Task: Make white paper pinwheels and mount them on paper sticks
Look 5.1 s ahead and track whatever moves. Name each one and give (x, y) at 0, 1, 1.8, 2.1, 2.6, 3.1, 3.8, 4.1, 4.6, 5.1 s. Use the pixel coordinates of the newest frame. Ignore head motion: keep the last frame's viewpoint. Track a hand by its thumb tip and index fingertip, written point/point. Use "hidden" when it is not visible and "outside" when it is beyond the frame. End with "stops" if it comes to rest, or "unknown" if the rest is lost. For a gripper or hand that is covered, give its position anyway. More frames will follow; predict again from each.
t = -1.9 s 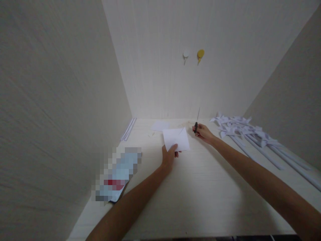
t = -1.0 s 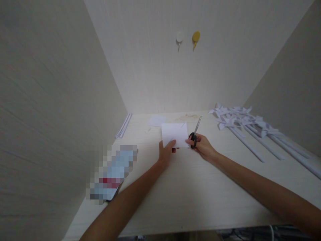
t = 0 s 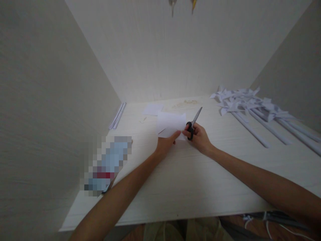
white paper square with diagonal slits: (172, 125) (167, 122) (169, 122) (171, 122) (171, 122) (171, 123) (168, 125) (169, 123) (160, 121) (160, 122)
black-handled scissors: (193, 124) (193, 128) (193, 126) (193, 127) (193, 127) (193, 127) (190, 131) (193, 127) (197, 134) (193, 141)
left hand: (179, 130)/(175, 137) (176, 128)/(174, 132) (177, 130)/(173, 135) (179, 130)/(176, 134) (179, 131)/(176, 135) (181, 132)/(176, 139) (176, 131)/(177, 135) (177, 132)/(175, 134) (172, 126)/(169, 128) (171, 126)/(167, 125)
right hand: (182, 132)/(187, 131) (181, 138)/(186, 134) (181, 136)/(186, 133) (181, 136)/(187, 133) (181, 136)/(187, 133) (180, 137)/(187, 133) (182, 141)/(180, 140) (185, 132)/(186, 137) (197, 143)/(195, 145) (195, 147)/(194, 154)

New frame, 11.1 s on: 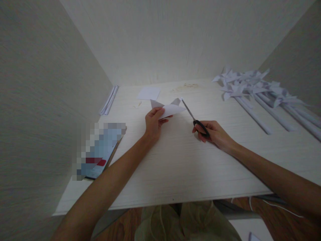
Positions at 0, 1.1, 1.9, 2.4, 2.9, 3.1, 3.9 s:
black-handled scissors: (195, 121) (192, 127) (191, 127) (191, 127) (191, 127) (192, 126) (193, 123)
left hand: (165, 109)/(165, 110) (162, 108)/(160, 108) (170, 111)/(166, 111) (163, 106)/(165, 107) (162, 107)/(162, 108) (166, 109)/(163, 107) (172, 112)/(169, 111)
right hand: (194, 125)/(194, 133) (192, 132)/(191, 137) (192, 134)/(192, 139) (192, 134)/(197, 139) (193, 134)/(197, 139) (193, 131)/(197, 137) (194, 127)/(196, 135)

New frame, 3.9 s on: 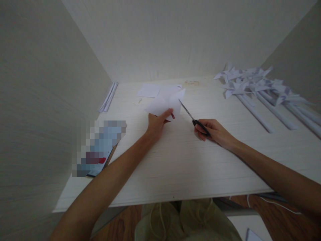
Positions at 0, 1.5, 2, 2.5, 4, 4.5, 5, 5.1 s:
white paper square with diagonal slits: (166, 102) (181, 105) (181, 105) (181, 105) (183, 105) stops
black-handled scissors: (194, 121) (206, 120) (206, 120) (205, 120) (210, 118) stops
left hand: (173, 109)/(169, 108) (187, 117)/(184, 122) (187, 117)/(184, 122) (188, 117)/(185, 122) (189, 118)/(184, 117) (189, 119)/(185, 119) stops
right hand: (194, 125)/(196, 133) (187, 131)/(195, 127) (187, 132)/(195, 128) (187, 132)/(195, 128) (190, 126)/(198, 126) stops

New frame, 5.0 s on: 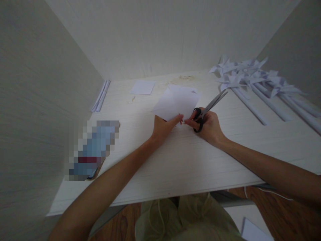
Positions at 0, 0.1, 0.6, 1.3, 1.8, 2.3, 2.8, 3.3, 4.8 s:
white paper square with diagonal slits: (177, 103) (177, 103) (177, 104) (176, 105) (175, 107) (158, 98) (152, 98) stops
black-handled scissors: (204, 112) (204, 113) (204, 113) (203, 114) (203, 114) (192, 114) (188, 123) stops
left hand: (183, 115)/(180, 116) (183, 115)/(180, 116) (183, 116)/(180, 121) (182, 116)/(180, 118) (182, 116)/(180, 123) (167, 105)/(166, 108) (161, 103)/(160, 104) stops
right hand: (184, 122)/(193, 121) (184, 122)/(193, 120) (185, 122)/(193, 121) (182, 125)/(191, 122) (182, 125)/(192, 122) (184, 126)/(188, 123) (187, 129)/(195, 134) stops

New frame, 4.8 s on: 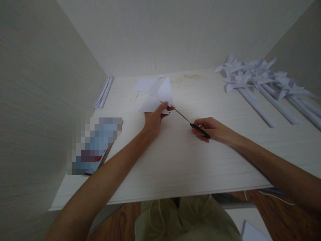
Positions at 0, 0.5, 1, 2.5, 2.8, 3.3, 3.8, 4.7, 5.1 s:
white paper square with diagonal slits: (157, 96) (158, 96) (156, 96) (188, 105) (185, 111) (179, 102) (179, 106) (177, 105) (175, 104)
black-handled scissors: (192, 125) (192, 125) (193, 119) (222, 98) (219, 99) (220, 101) (218, 101) (214, 102) (201, 114)
left hand: (167, 102)/(165, 103) (167, 102)/(165, 103) (165, 101)/(165, 102) (180, 115)/(180, 114) (183, 121)/(183, 113) (180, 114)/(178, 107) (186, 118)/(180, 111) (185, 118)/(179, 117) (183, 115)/(178, 119)
right hand: (189, 131)/(199, 134) (189, 131)/(198, 135) (189, 130)/(198, 131) (204, 109)/(209, 107) (201, 112)/(205, 109) (205, 107)/(206, 113) (199, 112)/(205, 111) (198, 112)/(201, 113) (187, 132)/(191, 126)

